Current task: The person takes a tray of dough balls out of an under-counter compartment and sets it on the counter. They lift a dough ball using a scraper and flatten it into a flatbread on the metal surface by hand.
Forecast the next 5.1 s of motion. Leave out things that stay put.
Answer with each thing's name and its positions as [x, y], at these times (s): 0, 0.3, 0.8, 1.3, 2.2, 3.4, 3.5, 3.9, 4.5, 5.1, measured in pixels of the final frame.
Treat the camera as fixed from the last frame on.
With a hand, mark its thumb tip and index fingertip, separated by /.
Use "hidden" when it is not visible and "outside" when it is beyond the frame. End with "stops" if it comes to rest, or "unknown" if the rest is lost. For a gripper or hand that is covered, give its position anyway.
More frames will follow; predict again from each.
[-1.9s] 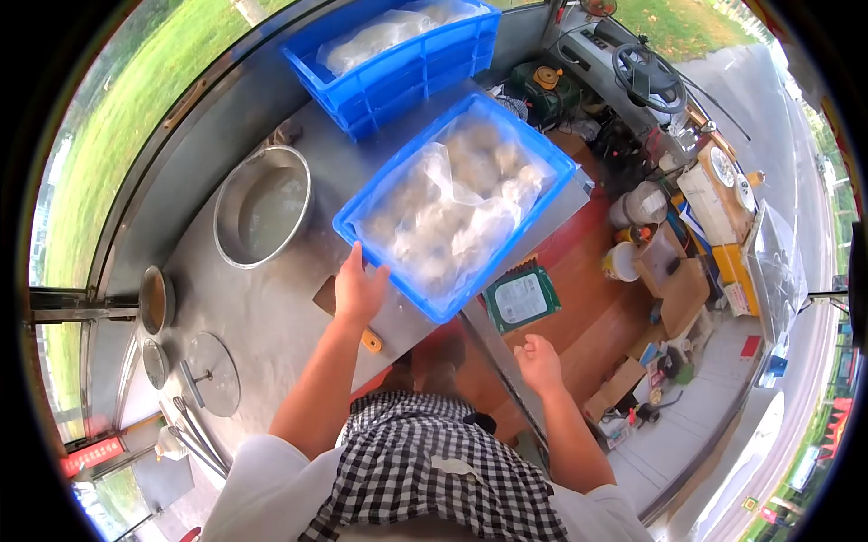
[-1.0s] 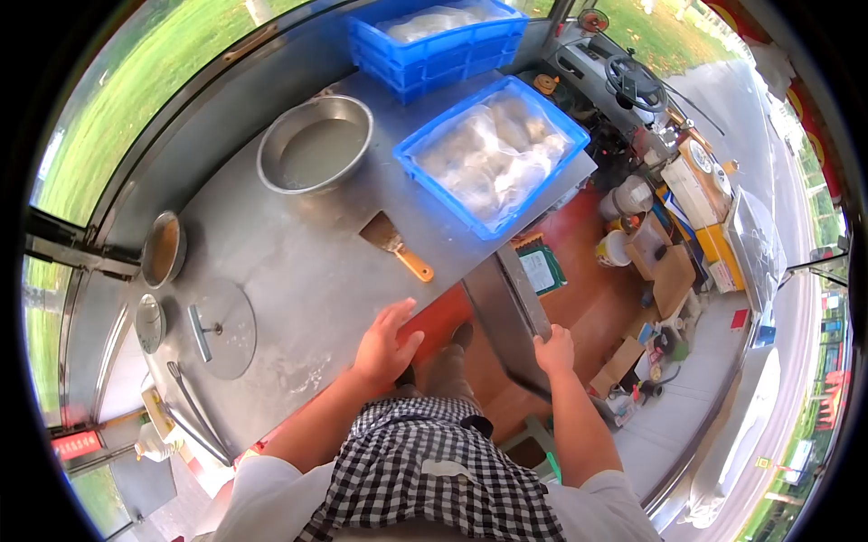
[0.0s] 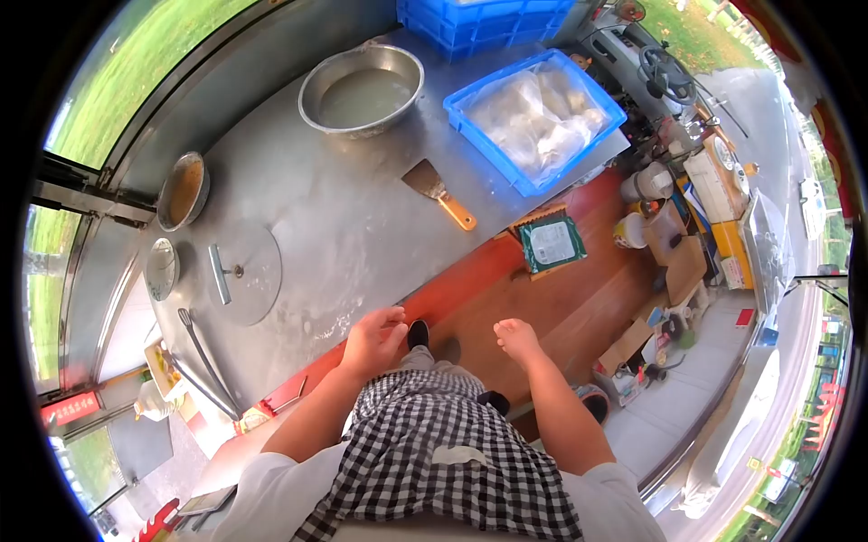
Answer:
left hand: [402, 327]/[399, 312] [402, 295]/[399, 279] [451, 225]/[443, 214] [486, 203]/[474, 195] [417, 226]/[410, 216] [421, 290]/[418, 290] [415, 299]/[411, 296] [439, 281]/[433, 280] [454, 279]/[448, 278] [453, 285]/[447, 284]
right hand: [494, 325]/[496, 327] [522, 312]/[520, 314] [569, 208]/[565, 208] [562, 119]/[557, 121] [529, 203]/[527, 208] [584, 251]/[576, 240] [584, 246]/[579, 232] [586, 262]/[579, 258] [590, 258]/[584, 257] [586, 253]/[583, 255]

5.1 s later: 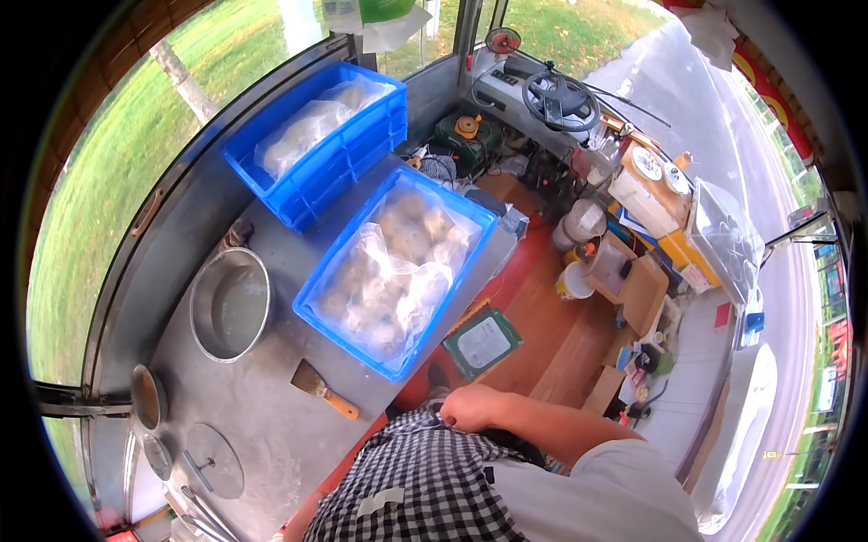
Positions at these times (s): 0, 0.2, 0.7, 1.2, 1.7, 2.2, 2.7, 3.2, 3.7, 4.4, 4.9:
translucent plastic cover sheet: [392, 275] [392, 275] [392, 275] [392, 275] [392, 275] [392, 275] [388, 279] [378, 270] [381, 271] [370, 273] [406, 248]
left hand: [344, 480]/[344, 475] [344, 485]/[344, 480] [355, 465]/[353, 462] [349, 457]/[347, 460] [311, 462]/[311, 465] [313, 421]/[311, 423] [332, 374]/[330, 376] [343, 349]/[339, 349] [336, 378]/[329, 378] [336, 369]/[330, 367] [377, 337]/[355, 317]
right hand: [457, 425]/[456, 425] [461, 425]/[460, 425] [507, 442]/[507, 443] [488, 418]/[489, 414] [433, 393]/[438, 390] [412, 341]/[413, 333] [400, 258]/[400, 253] [384, 243]/[380, 239] [318, 312]/[310, 307] [350, 262]/[353, 261] [412, 208]/[413, 201]

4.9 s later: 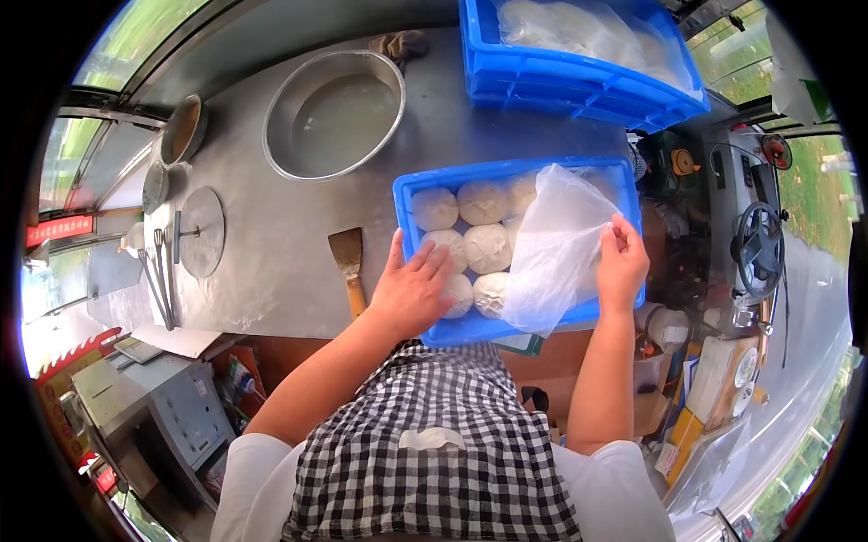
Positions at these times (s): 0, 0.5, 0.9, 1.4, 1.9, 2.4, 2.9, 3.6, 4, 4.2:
translucent plastic cover sheet: [559, 247] [565, 247] [566, 249] [542, 242] stops
left hand: [450, 299]/[449, 258] [455, 296]/[454, 252] [460, 313]/[468, 275] [453, 327]/[464, 296] [319, 318]/[309, 296] [269, 355]/[256, 340] [267, 326]/[258, 308] [284, 353]/[271, 338] [284, 365]/[272, 353] [285, 367]/[273, 355]
right hand: [606, 227]/[613, 218] [602, 233]/[615, 217] [605, 241]/[629, 222] [540, 261]/[554, 235] [396, 306]/[395, 283] [348, 308]/[347, 288] [400, 293]/[398, 275] [384, 222]/[384, 202] [352, 316]/[346, 286] [346, 313]/[349, 291]

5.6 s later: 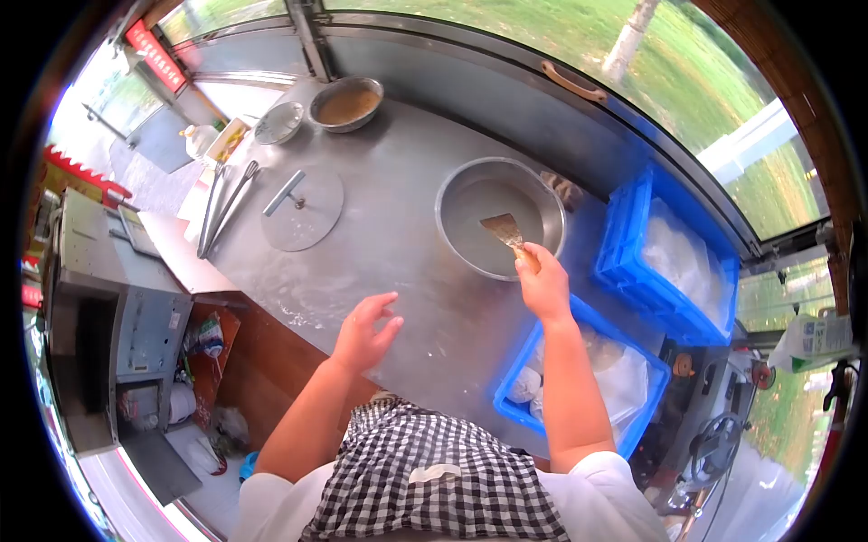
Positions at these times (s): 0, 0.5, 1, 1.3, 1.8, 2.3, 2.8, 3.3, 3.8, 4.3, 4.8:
metal scraper with wooden handle: [515, 243] [595, 353] [593, 387] [569, 392] [536, 394] [582, 385] [563, 376] [560, 371] [554, 376] [550, 368] [584, 385]
left hand: [397, 322]/[393, 297] [513, 245]/[507, 225] [529, 246]/[522, 241] [538, 299]/[541, 285] [512, 379]/[518, 365] [532, 415]/[550, 390] [526, 423]/[544, 382] [516, 416]/[538, 389] [516, 417]/[538, 393] [515, 419]/[537, 396] [516, 418]/[543, 398]
right hand: [520, 260]/[528, 245] [601, 376]/[608, 363] [613, 403]/[615, 395] [590, 397]/[590, 391] [548, 398]/[554, 398] [593, 396]/[601, 389] [576, 388]/[582, 377] [574, 380]/[578, 370] [567, 383]/[570, 375] [558, 374]/[560, 365] [598, 386]/[602, 385]

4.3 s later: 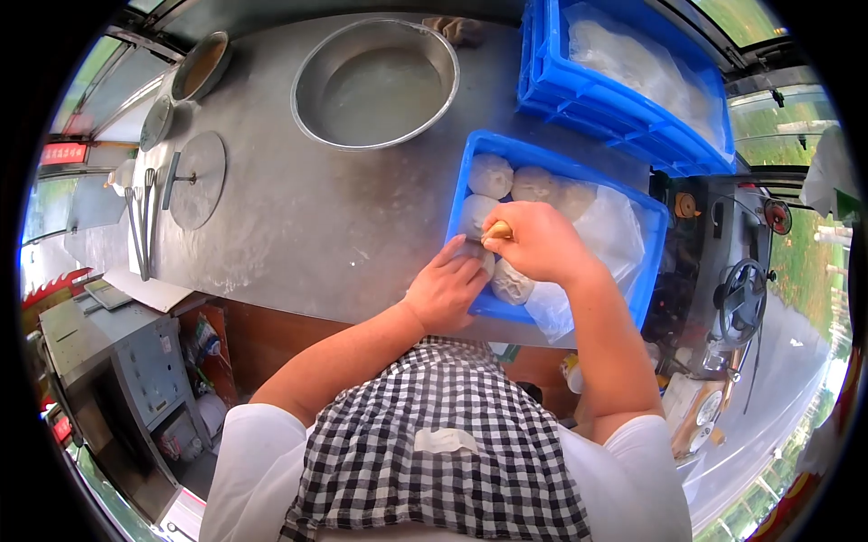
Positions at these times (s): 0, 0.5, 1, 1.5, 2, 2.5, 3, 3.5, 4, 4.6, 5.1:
metal scraper with wooden handle: [487, 236] [537, 249] [525, 286] [522, 285] [528, 284] [526, 280] [512, 279] [522, 264] [491, 207] [476, 180] [477, 179]
white dough ball: [473, 260] [473, 264] [477, 262] [477, 261] [477, 261] [474, 261] [473, 262] [470, 237] [353, 154] [360, 109] [374, 113]
left hand: [470, 311]/[487, 276] [470, 311]/[495, 277] [467, 304]/[488, 274] [467, 304]/[485, 276] [465, 306]/[488, 277] [464, 306]/[488, 274] [463, 311]/[492, 276] [483, 274]/[467, 207] [354, 143]/[354, 125] [368, 110]/[361, 88] [387, 128]/[372, 102]
right hand: [492, 243]/[493, 229] [552, 247]/[561, 244] [537, 292]/[545, 288] [531, 289]/[542, 287] [542, 285]/[550, 284] [544, 280]/[545, 278] [531, 277]/[528, 272] [558, 272]/[552, 266] [523, 213]/[520, 207] [491, 174]/[495, 172] [489, 171]/[493, 168]

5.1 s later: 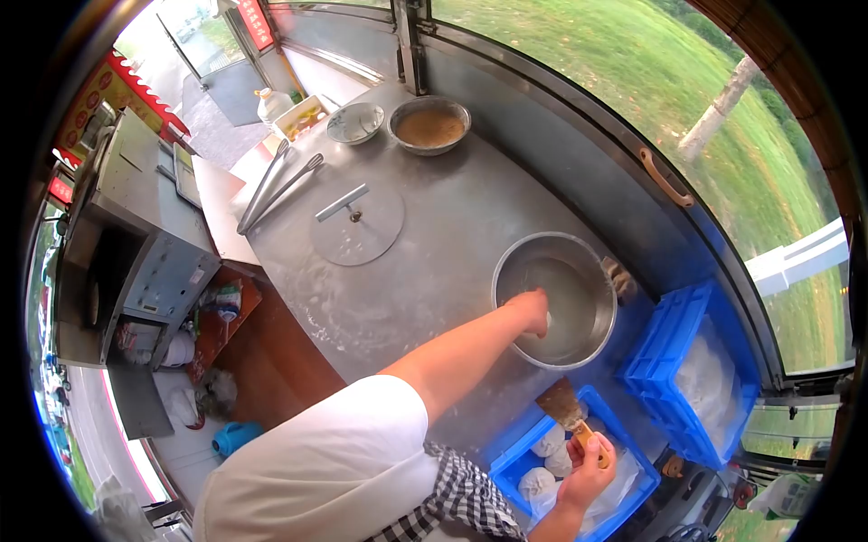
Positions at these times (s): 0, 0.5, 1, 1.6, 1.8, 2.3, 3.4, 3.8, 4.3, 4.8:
metal scraper with wooden handle: [576, 425] [583, 433] [557, 427] [473, 371] [473, 364] [469, 347] stops
white dough ball: [538, 320] [513, 299] [386, 313] [376, 306] [375, 307] [375, 311] [364, 294] stops
left hand: [539, 339]/[538, 304] [519, 294]/[518, 275] [413, 311]/[404, 280] [393, 331]/[406, 299] unknown
right hand: [596, 439]/[595, 434] [603, 456]/[602, 450] [574, 446]/[574, 440] [467, 384]/[474, 379] [445, 378]/[462, 367] [386, 340]/[400, 311] [325, 306]/[339, 278] [356, 294]/[353, 299] [403, 286]/[408, 283] [395, 290]/[399, 291]

